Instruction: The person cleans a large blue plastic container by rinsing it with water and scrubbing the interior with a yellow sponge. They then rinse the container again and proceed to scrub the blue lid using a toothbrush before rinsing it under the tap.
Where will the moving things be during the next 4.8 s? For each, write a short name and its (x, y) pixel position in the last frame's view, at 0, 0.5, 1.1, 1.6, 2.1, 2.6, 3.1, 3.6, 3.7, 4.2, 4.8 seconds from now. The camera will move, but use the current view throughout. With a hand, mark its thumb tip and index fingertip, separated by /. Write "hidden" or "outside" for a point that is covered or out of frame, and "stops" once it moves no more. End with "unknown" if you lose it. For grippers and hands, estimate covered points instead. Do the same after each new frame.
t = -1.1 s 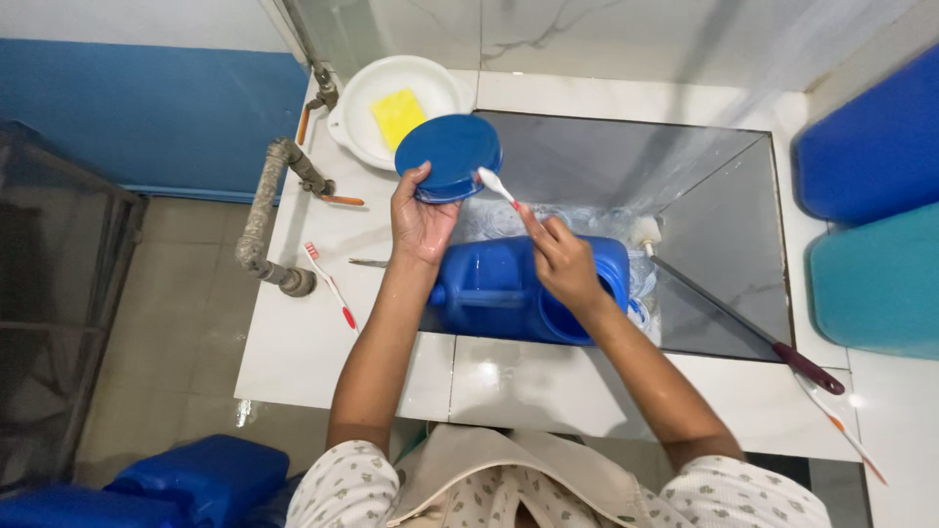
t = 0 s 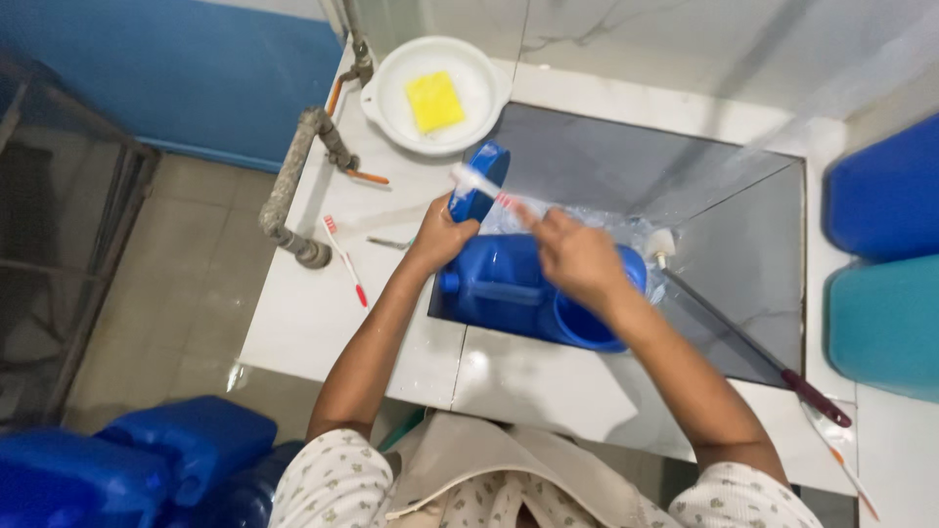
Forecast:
round blue lid: (480, 182) (405, 175) (442, 168) (463, 163) (458, 158) (459, 153) (491, 159) (473, 135) (469, 145) (456, 133) (455, 143)
red and white toothbrush: (502, 198) (460, 187) (408, 175) stops
scissors with teal handles: (393, 243) (417, 256) (523, 230) (511, 224) (527, 210) (542, 197) (558, 183) (512, 212) (506, 215) (516, 211) (508, 223)
left hand: (472, 225)/(478, 211) (386, 199)/(389, 157) (421, 209)/(432, 156) (435, 208)/(454, 151) (442, 191)/(451, 152) (443, 192)/(447, 154) (475, 204)/(485, 163) (437, 171)/(466, 138) (426, 176)/(462, 139) (425, 181)/(452, 142) (421, 182)/(453, 149)
right hand: (546, 233)/(521, 196) (422, 251)/(417, 234) (512, 239)/(506, 218) (528, 240)/(516, 212) (513, 250)/(509, 219) (520, 256)/(516, 227) (538, 185)/(547, 157) (521, 236)/(518, 207) (525, 236)/(520, 204) (519, 239)/(512, 208) (521, 243)/(515, 212)

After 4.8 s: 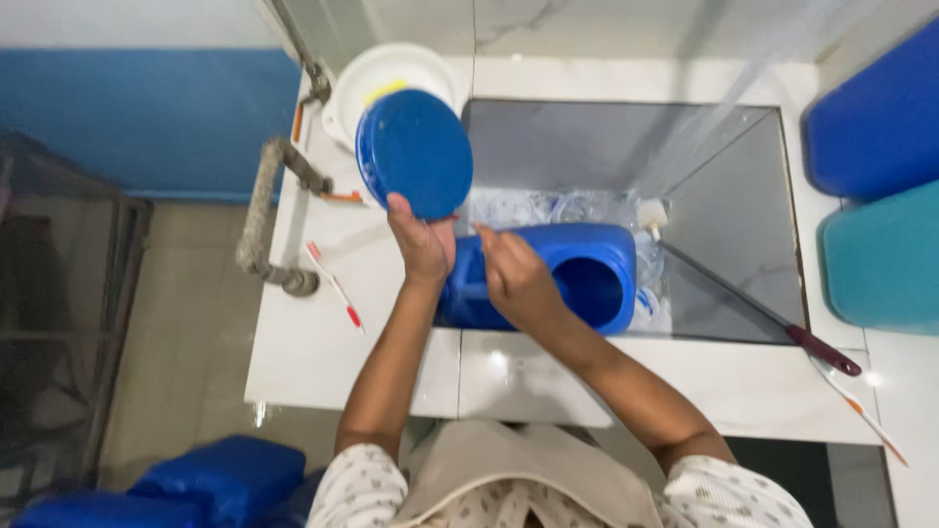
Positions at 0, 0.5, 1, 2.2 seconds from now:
round blue lid: (415, 154) (452, 173) (419, 166) (462, 170)
scissors with teal handles: (474, 227) (520, 178) (487, 215) (502, 202)
left hand: (388, 199)/(416, 160) (443, 223)/(442, 169) (408, 226)/(407, 161) (458, 242)/(457, 202)
right hand: (497, 243)/(484, 213) (500, 189)/(513, 153) (510, 241)/(492, 207) (487, 201)/(499, 158)

